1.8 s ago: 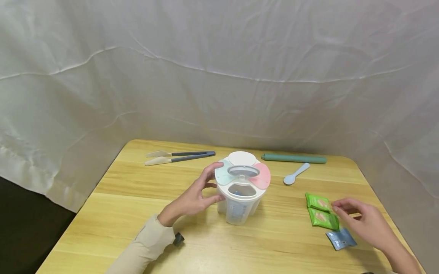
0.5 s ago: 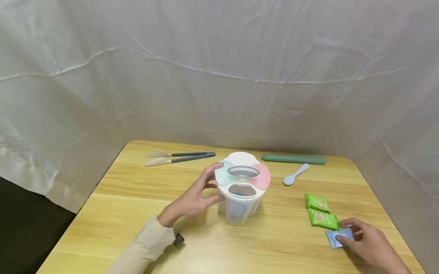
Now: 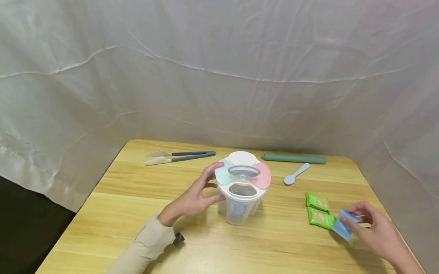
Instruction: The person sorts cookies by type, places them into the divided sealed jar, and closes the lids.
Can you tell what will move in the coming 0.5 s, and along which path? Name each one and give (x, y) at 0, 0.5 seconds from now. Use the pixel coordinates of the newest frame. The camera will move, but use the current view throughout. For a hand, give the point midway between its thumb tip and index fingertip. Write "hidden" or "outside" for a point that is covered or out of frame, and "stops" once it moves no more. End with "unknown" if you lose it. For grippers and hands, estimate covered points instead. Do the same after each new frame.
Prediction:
blue cookie packet: (346, 225) (314, 203)
right hand: (345, 215) (314, 195)

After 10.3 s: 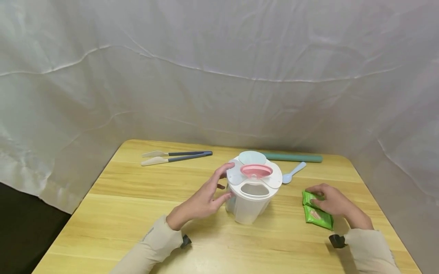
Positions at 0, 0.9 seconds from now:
green cookie packet: (312, 199) (304, 184)
right hand: (310, 196) (305, 180)

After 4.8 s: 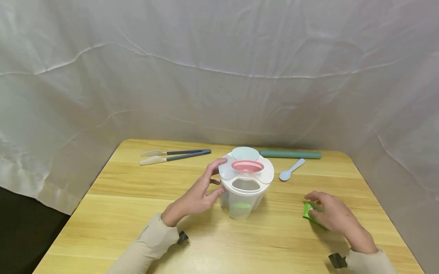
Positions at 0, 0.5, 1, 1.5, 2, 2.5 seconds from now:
green cookie packet: (314, 213) (312, 216) (304, 211) (297, 195) (289, 186) (281, 178)
right hand: (307, 204) (305, 206) (298, 203) (293, 189) (287, 181) (281, 171)

